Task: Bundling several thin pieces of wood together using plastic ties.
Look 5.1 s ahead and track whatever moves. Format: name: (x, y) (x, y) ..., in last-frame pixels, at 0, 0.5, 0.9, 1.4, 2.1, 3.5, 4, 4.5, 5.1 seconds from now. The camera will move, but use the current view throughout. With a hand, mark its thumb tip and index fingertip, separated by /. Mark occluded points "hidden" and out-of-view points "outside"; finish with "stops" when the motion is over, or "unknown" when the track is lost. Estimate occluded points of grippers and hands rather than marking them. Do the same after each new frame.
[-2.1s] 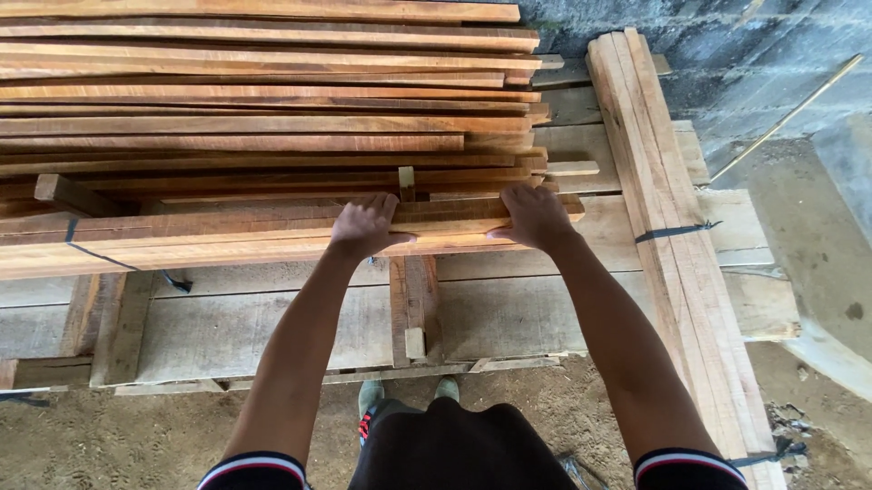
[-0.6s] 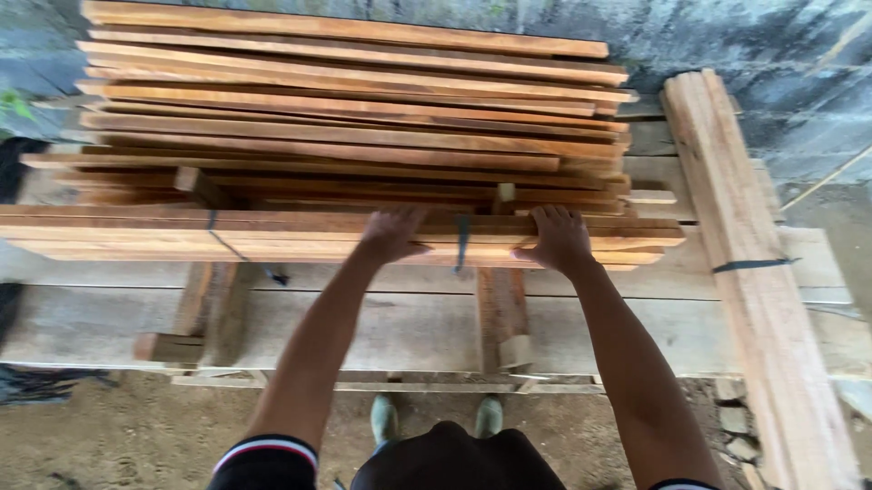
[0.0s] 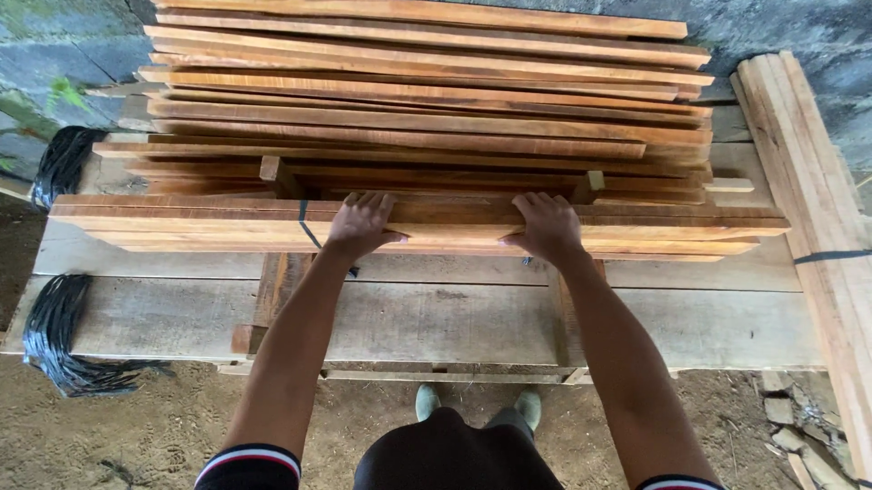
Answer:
bundle of orange-brown wooden slats with two black ties: (428, 226) (420, 226) (426, 229) (422, 229) (407, 224) (311, 227) (298, 247) (328, 244) (290, 242)
left hand: (397, 241)/(392, 202) (394, 242)/(389, 204) (398, 244)/(391, 205) (384, 242)/(383, 200) (253, 238)/(236, 199) (145, 236)/(126, 205) (32, 212)/(75, 214) (108, 223)/(115, 217) (44, 216)/(86, 208)
right hand: (509, 244)/(517, 206) (502, 245)/(514, 209) (496, 244)/(522, 211) (439, 245)/(463, 208) (329, 238)/(353, 202) (210, 239)/(249, 208) (108, 251)/(163, 224) (99, 249)/(156, 222) (98, 246)/(152, 222)

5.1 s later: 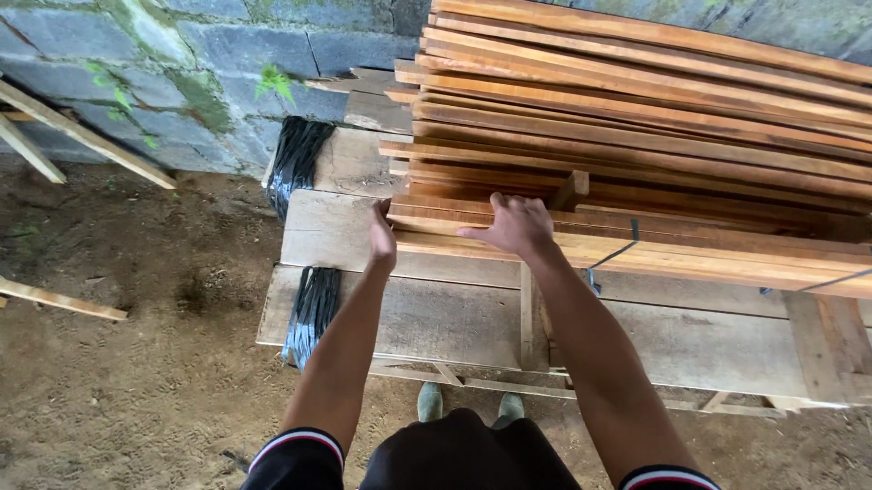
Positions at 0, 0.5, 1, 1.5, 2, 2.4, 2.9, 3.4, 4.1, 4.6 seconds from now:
bundle of orange-brown wooden slats with two black ties: (736, 253) (730, 249) (734, 252) (740, 259) (763, 261) (761, 262) (737, 242) (744, 240) (696, 235) (708, 236)
left hand: (375, 201)/(391, 193) (377, 216)/(385, 208) (371, 201)/(387, 194) (378, 199)/(391, 194) (444, 197)/(435, 194) (588, 232)/(564, 207) (625, 251)/(638, 209) (635, 246)/(645, 209) (640, 249)/(640, 207) (648, 248)/(655, 203)
right hand: (465, 237)/(499, 215) (463, 236)/(498, 211) (463, 236)/(500, 210) (466, 238)/(503, 209) (488, 242)/(512, 211) (605, 258)/(625, 221) (707, 258)/(717, 221) (709, 255)/(724, 222) (694, 253)/(698, 215) (768, 263)/(782, 233)

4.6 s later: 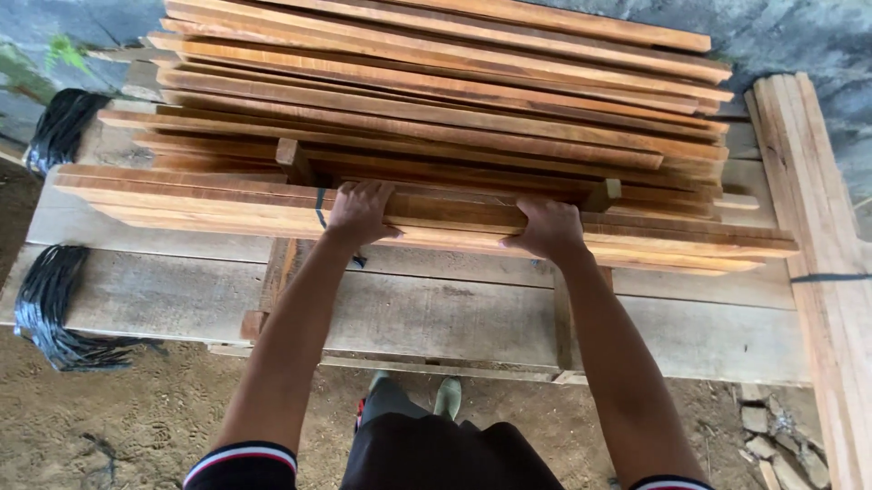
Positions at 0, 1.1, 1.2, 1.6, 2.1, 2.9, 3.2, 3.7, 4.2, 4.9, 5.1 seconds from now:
bundle of orange-brown wooden slats with two black ties: (439, 220) (445, 231) (443, 229) (446, 254) (447, 282) (451, 253) stops
left hand: (395, 235)/(392, 189) (393, 241)/(400, 199) (393, 241)/(398, 200) (392, 264)/(397, 228) (398, 293)/(397, 256) (411, 267)/(403, 228) (420, 265)/(421, 233) (422, 300)/(447, 251) (363, 277)/(394, 247) stops
right hand: (506, 247)/(522, 216) (516, 248)/(523, 214) (515, 247)/(523, 213) (519, 268)/(524, 236) (521, 301)/(535, 271) (509, 268)/(529, 237) (502, 264)/(521, 234) (467, 297)/(479, 245) (549, 293)/(543, 248) (548, 291)/(535, 249) (549, 291)/(536, 248)

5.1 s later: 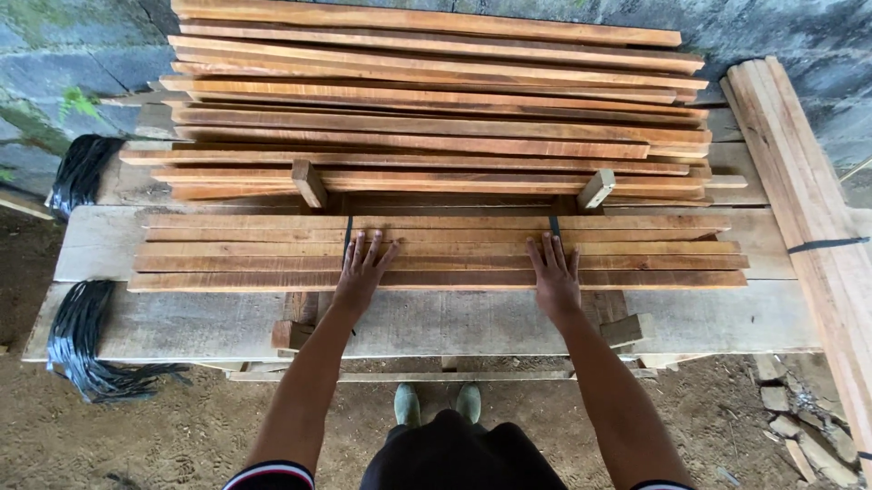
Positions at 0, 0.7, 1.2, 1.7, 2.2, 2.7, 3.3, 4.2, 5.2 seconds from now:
bundle of orange-brown wooden slats with two black ties: (446, 253) (446, 245) (445, 200) (445, 202) (442, 201) (442, 204) (440, 209) (444, 247) (440, 237)
left hand: (368, 277)/(397, 245) (347, 272)/(382, 236) (371, 182)/(373, 162) (425, 187)/(429, 169) (386, 216)/(401, 176) (380, 218)/(383, 184) (378, 223)/(380, 191) (379, 267)/(380, 228) (405, 259)/(389, 222)
right hand: (545, 283)/(529, 240) (556, 259)/(541, 231) (540, 223)/(542, 167) (469, 220)/(468, 170) (509, 214)/(496, 175) (531, 220)/(530, 185) (530, 220)/(522, 187) (537, 267)/(526, 229) (505, 257)/(525, 226)

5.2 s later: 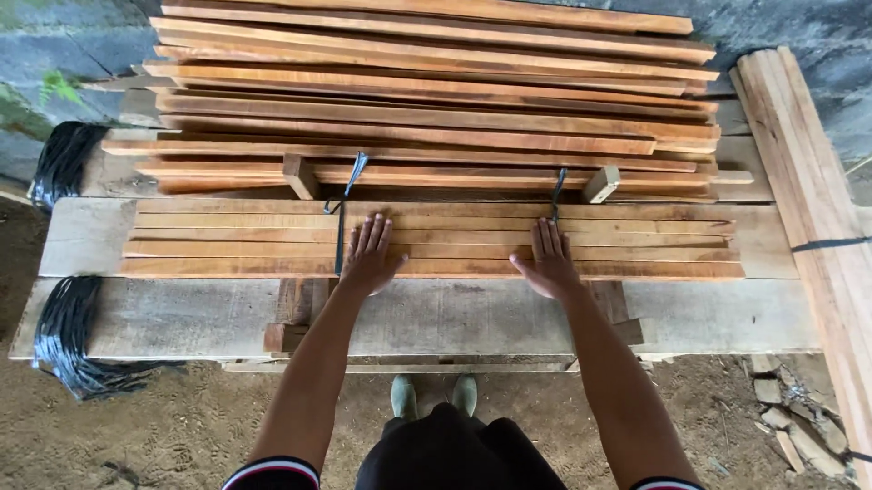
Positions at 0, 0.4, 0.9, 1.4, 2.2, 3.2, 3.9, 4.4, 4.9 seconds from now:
bundle of orange-brown wooden slats with two black ties: (441, 240) (433, 234) (433, 234) (415, 229) (432, 245) (783, 231) outside outside outside
left hand: (406, 259)/(389, 219) (409, 257)/(390, 220) (429, 282)/(418, 291) (375, 261)/(370, 272) (375, 256)/(368, 263) (658, 173)/(605, 157) (864, 288)/(802, 255) (825, 309)/(777, 282) outside/(830, 303)
right hand: (511, 259)/(533, 225) (510, 257)/(534, 224) (491, 206)/(499, 201) (456, 194)/(488, 216) (479, 214)/(518, 239) outside outside outside outside

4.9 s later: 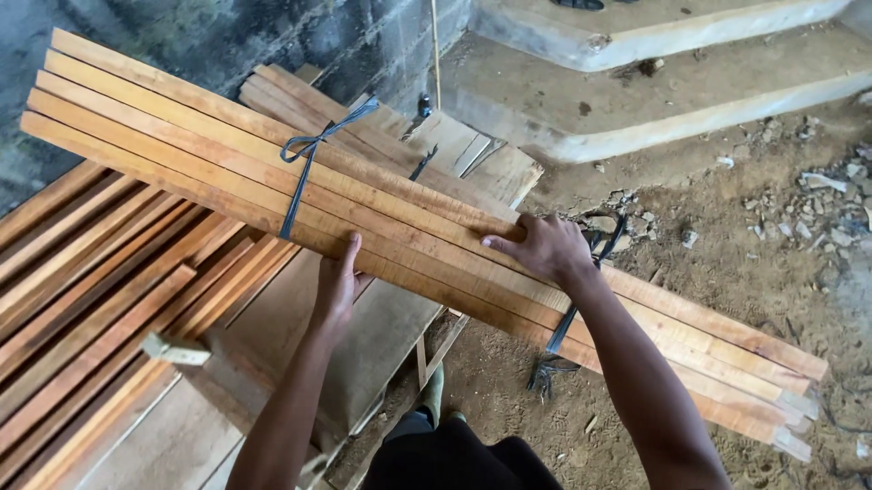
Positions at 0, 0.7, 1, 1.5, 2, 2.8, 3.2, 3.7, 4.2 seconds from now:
bundle of orange-brown wooden slats with two black ties: (428, 245) (460, 215) (466, 214) (470, 219) (467, 218) (461, 216) (457, 199) (465, 202) (465, 202)
left hand: (357, 235)/(349, 237) (400, 202)/(388, 215) (407, 198)/(394, 211) (418, 218)/(392, 225) (409, 228)/(406, 235) (408, 222)/(408, 228) (426, 224)/(401, 195) (427, 230)/(407, 200) (413, 235)/(410, 204)
right hand: (486, 242)/(518, 241) (512, 211)/(536, 223) (518, 213)/(538, 229) (515, 228)/(527, 223) (511, 220)/(529, 238) (510, 224)/(532, 238) (462, 251)/(478, 200) (462, 245)/(477, 204) (470, 229)/(484, 200)

